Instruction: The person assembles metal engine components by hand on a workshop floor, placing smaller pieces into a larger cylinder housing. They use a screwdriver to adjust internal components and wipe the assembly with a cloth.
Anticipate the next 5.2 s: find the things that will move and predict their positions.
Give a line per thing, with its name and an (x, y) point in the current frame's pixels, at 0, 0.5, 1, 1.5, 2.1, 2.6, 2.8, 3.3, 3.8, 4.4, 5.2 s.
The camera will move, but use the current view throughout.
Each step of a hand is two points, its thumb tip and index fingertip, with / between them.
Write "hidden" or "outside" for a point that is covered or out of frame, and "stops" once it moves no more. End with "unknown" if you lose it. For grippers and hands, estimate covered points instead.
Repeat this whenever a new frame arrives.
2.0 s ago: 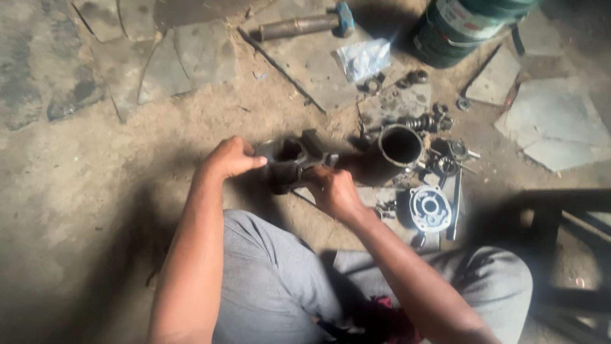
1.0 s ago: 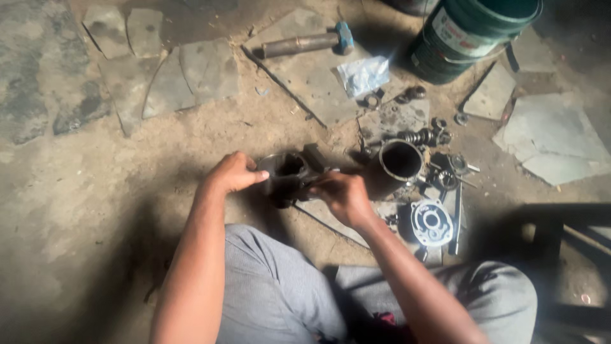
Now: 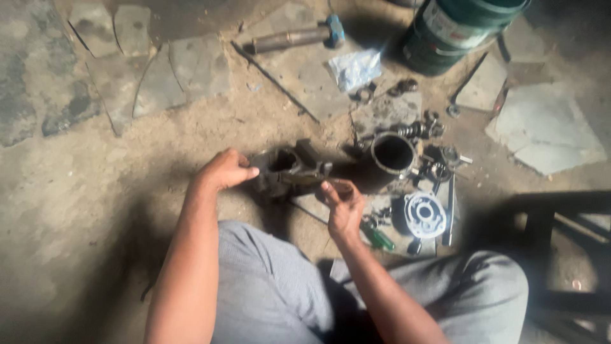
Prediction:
flat metal file: (302, 179) (290, 179) (297, 188) (295, 185) (296, 167) (305, 170) (294, 182) (305, 177) (319, 172) (321, 192) (332, 186)
right hand: (325, 183)/(328, 182) (306, 185)/(309, 182) (306, 184)/(311, 180) (309, 183)/(312, 179) (326, 168)/(329, 163) (313, 169)/(310, 163) (306, 176)/(301, 173) (316, 180)/(309, 177) (328, 165)/(334, 163) (343, 191)/(343, 192) (352, 185)/(358, 181)

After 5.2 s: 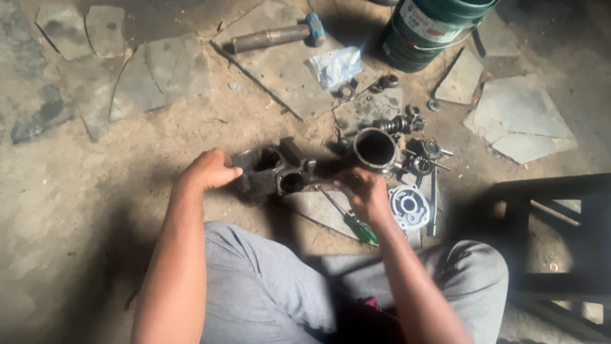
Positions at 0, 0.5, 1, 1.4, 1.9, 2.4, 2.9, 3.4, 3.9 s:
flat metal file: (320, 186) (321, 173) (307, 191) (300, 197) (327, 178) (309, 181) (297, 188) (295, 173) (282, 181)
right hand: (340, 185)/(345, 180) (331, 173)/(327, 169) (330, 190)/(326, 185) (312, 199)/(315, 197) (343, 185)/(346, 183) (330, 183)/(335, 179) (316, 185)/(320, 182) (312, 175)/(314, 172) (294, 173)/(290, 172)

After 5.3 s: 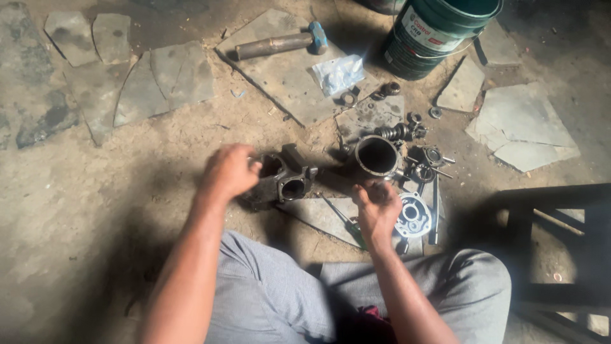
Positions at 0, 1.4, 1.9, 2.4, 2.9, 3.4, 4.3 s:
flat metal file: (339, 183) (356, 192) (367, 204) (347, 182) (385, 207) (402, 231) (402, 231)
left hand: (257, 169)/(250, 157) (332, 181)/(329, 179) (310, 144)/(306, 114) (303, 146)/(294, 116) (318, 191)/(310, 171) (329, 205)/(326, 185) (323, 206)/(320, 184)
right hand: (357, 187)/(362, 185) (364, 218)/(361, 210) (376, 224)/(371, 216) (351, 208)/(349, 194) (388, 215)/(387, 207) (380, 332)/(374, 311) outside

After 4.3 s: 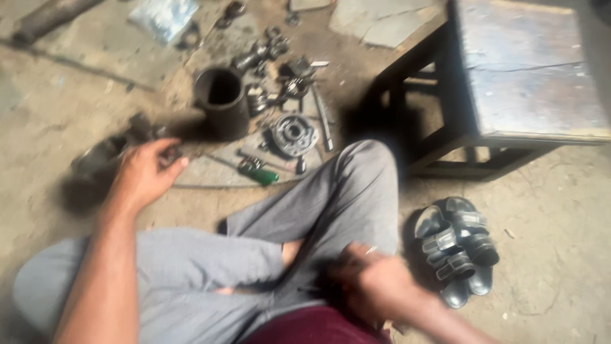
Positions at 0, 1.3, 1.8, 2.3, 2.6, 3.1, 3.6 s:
small yellow object: hidden (516, 74) hidden hidden hidden hidden outside
dirty grey rag: hidden hidden hidden hidden hidden (170, 295) (189, 267)
left hand: (186, 161)/(176, 140) (34, 141)/outside outside outside (144, 291)/(111, 284) (234, 238)/(207, 224) (187, 278)/(176, 272)
right hand: (356, 281)/(340, 264) (506, 102)/(512, 98) (304, 155)/(284, 201) outside outside outside outside

